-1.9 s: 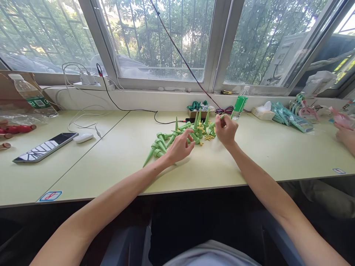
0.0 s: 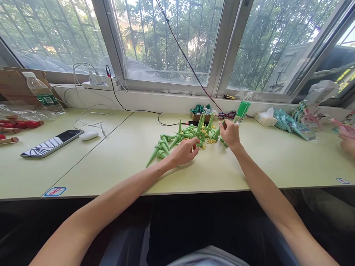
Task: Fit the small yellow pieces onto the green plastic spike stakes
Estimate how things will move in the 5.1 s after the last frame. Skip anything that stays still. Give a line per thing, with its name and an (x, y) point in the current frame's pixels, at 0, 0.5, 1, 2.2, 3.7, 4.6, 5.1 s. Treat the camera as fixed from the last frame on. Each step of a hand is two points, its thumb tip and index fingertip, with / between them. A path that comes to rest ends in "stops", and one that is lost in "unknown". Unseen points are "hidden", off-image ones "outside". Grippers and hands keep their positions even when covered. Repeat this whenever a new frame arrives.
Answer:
left hand: (198, 148)/(200, 146) (199, 149)/(201, 147) (199, 150)/(201, 147) (199, 150)/(201, 148) (199, 153)/(199, 156) stops
right hand: (219, 122)/(223, 129) (218, 124)/(221, 129) (219, 123)/(220, 124) (225, 121)/(225, 118) (207, 142)/(209, 141) (206, 142)/(207, 141) (205, 144)/(205, 144)

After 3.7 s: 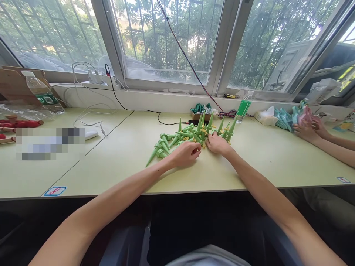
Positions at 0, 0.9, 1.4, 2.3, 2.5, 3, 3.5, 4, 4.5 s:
right hand: (207, 141)/(209, 140) (206, 141)/(207, 141) (205, 143)/(205, 143) (205, 143)/(205, 143) stops

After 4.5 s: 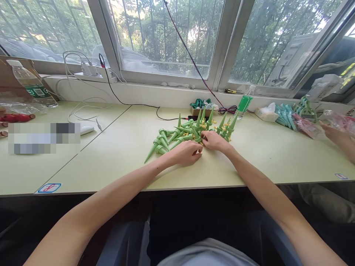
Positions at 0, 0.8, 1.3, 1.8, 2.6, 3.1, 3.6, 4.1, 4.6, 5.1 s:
small yellow plastic piece: (199, 151) (198, 151) (198, 151) (199, 150) (198, 141) stops
left hand: (199, 154)/(197, 158) (199, 154)/(196, 157) (200, 153)/(196, 157) (200, 153)/(197, 157) (198, 143)/(194, 149) (199, 141)/(192, 148) (198, 138)/(189, 146) (197, 137)/(190, 146) (197, 137)/(191, 146) (196, 144)/(195, 147)

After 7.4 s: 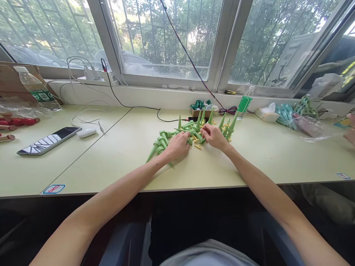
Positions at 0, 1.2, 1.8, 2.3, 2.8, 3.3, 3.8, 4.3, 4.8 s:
small yellow plastic piece: (202, 129) (200, 132) (200, 132) (199, 132) (199, 133) (198, 134) stops
left hand: (188, 144)/(190, 139) (194, 140)/(197, 133) (195, 143)/(199, 136) (193, 144)/(199, 135) (195, 135)/(194, 127) (196, 135)/(189, 140) (197, 136)/(186, 139) (193, 136)/(192, 136) (195, 137)/(186, 139)

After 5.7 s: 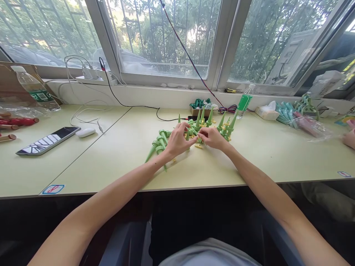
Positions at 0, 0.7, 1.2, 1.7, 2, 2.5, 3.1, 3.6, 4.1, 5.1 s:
left hand: (196, 137)/(190, 130) (194, 138)/(192, 135) (195, 140)/(192, 141) (194, 139)/(193, 141) (195, 139)/(193, 141) (193, 138)/(193, 138) (196, 139)/(195, 140) (192, 137)/(193, 138) (193, 137)/(192, 138) (192, 135)/(189, 136)

